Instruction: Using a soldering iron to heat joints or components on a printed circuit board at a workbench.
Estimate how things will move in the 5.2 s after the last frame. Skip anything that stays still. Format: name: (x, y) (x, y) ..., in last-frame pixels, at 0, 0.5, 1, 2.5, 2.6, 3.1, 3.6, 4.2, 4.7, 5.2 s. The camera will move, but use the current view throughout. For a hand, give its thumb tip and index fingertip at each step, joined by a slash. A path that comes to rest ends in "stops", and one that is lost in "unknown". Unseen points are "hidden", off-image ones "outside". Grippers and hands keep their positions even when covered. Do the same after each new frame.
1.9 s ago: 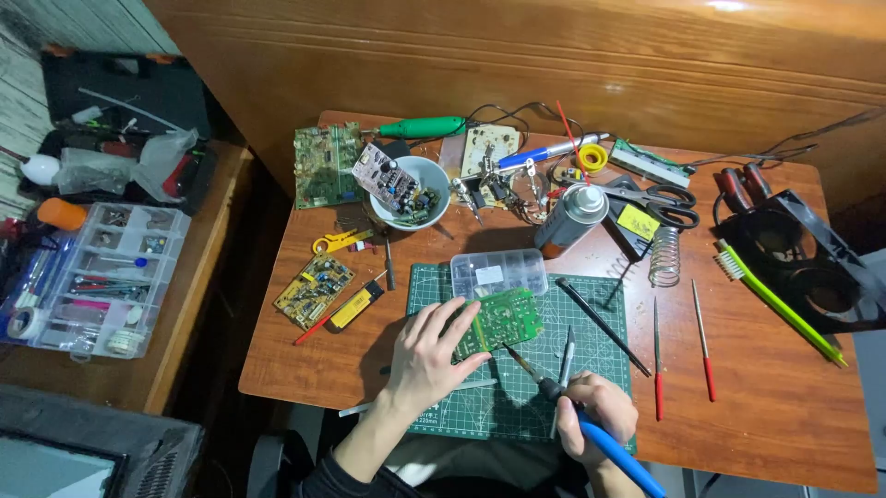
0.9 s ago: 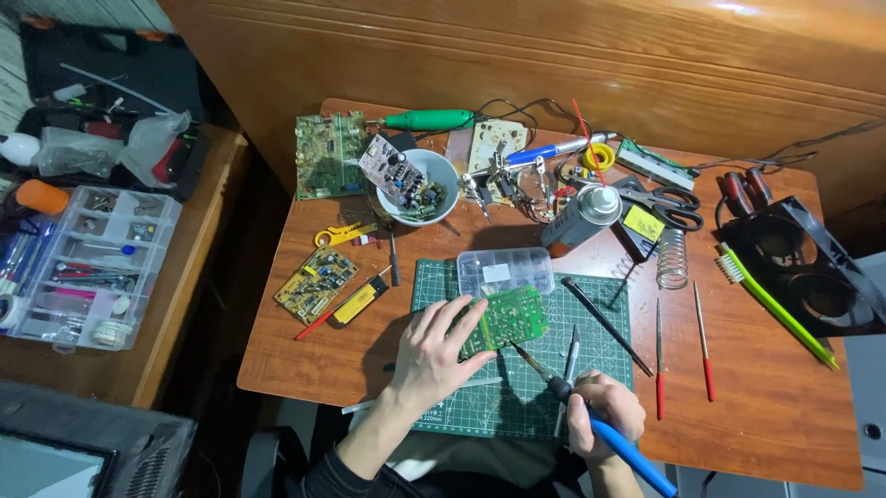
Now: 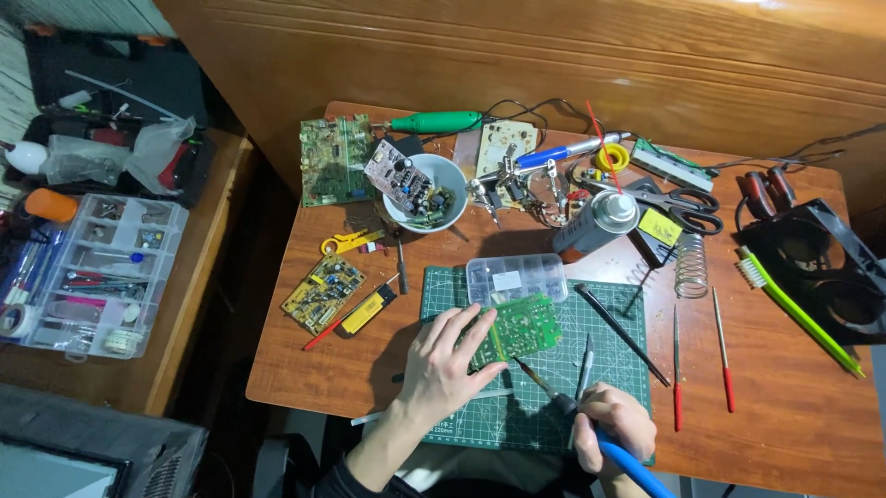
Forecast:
blue-handled soldering iron: (565, 405) (563, 404) (565, 404) (597, 414) (595, 415) (590, 419) (585, 405) (580, 399) stops
right hand: (578, 411)/(581, 422) (573, 412)/(574, 420) (580, 411)/(579, 418) (619, 421)/(617, 430) (616, 423)/(616, 432) (605, 422)/(607, 435) (605, 415)/(603, 419) (597, 408)/(594, 411) stops

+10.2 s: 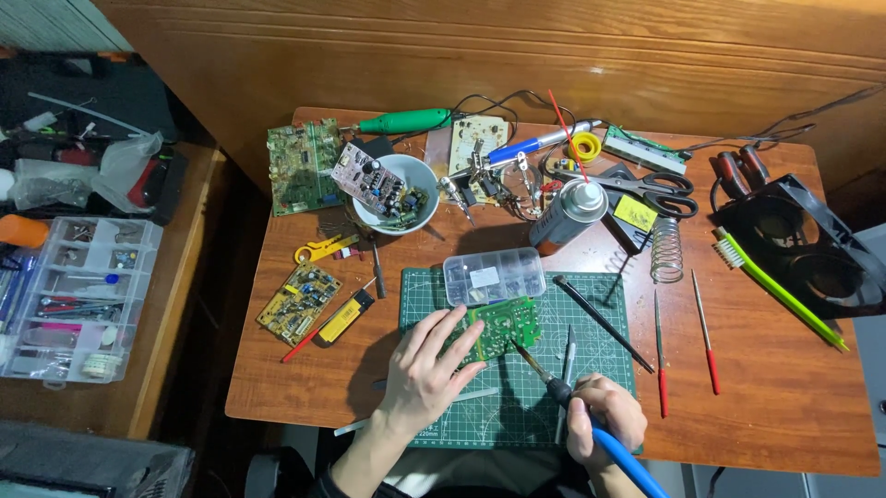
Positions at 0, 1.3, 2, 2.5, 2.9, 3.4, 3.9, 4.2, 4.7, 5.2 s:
right hand: (576, 398)/(573, 403) (578, 402)/(576, 407) (577, 398)/(573, 403) (580, 396)/(579, 404) (584, 393)/(582, 402) (581, 405)/(577, 408) (570, 403)/(569, 410) (575, 405)/(574, 410) (573, 405)/(572, 413) (557, 405)/(562, 409)

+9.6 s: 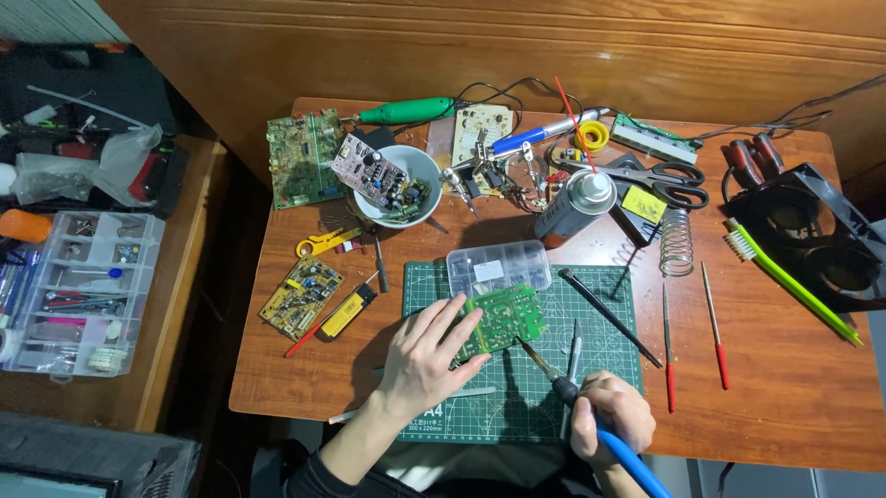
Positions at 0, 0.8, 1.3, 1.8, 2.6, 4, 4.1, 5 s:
blue-handled soldering iron: (568, 391) (583, 408) (579, 411) (574, 409) (568, 396) stops
right hand: (582, 397)/(580, 406) (605, 416)/(604, 425) (600, 421)/(602, 430) (593, 420)/(592, 428) (588, 406)/(586, 411) stops

